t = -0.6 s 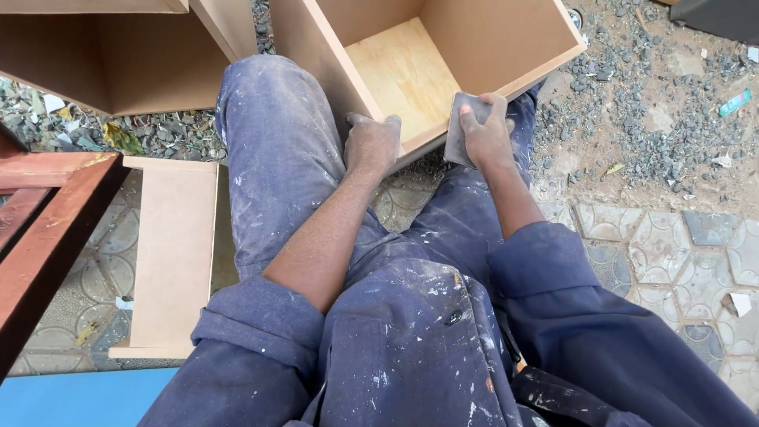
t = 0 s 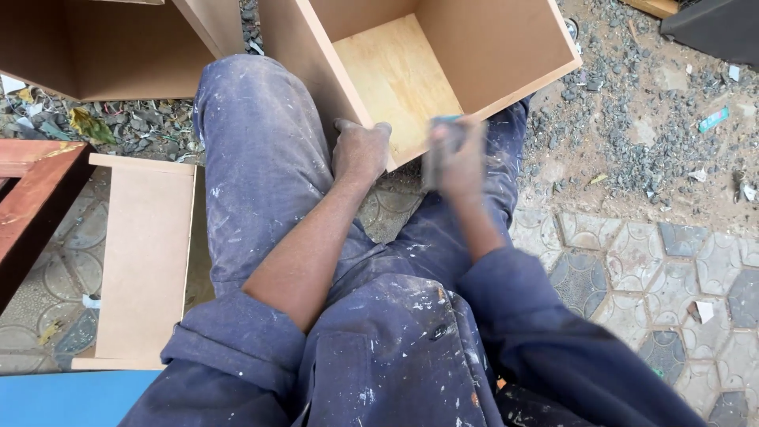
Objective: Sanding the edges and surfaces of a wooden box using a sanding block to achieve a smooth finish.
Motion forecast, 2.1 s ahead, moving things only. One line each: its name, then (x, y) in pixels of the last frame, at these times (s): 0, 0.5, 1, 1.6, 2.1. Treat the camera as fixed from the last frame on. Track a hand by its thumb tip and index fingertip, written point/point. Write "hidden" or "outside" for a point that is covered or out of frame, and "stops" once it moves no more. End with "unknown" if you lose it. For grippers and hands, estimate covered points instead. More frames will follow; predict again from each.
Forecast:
gray and teal sanding block: (441, 151) (452, 142) (477, 125) (484, 131) (468, 158)
left hand: (385, 132)/(339, 126) (385, 111)/(345, 129) (380, 116)/(341, 126) (385, 124)/(342, 128) (387, 122)/(344, 126)
right hand: (435, 126)/(456, 121) (413, 133)/(426, 133) (450, 110)/(465, 112) (473, 115)/(502, 113) (450, 132)/(465, 150)

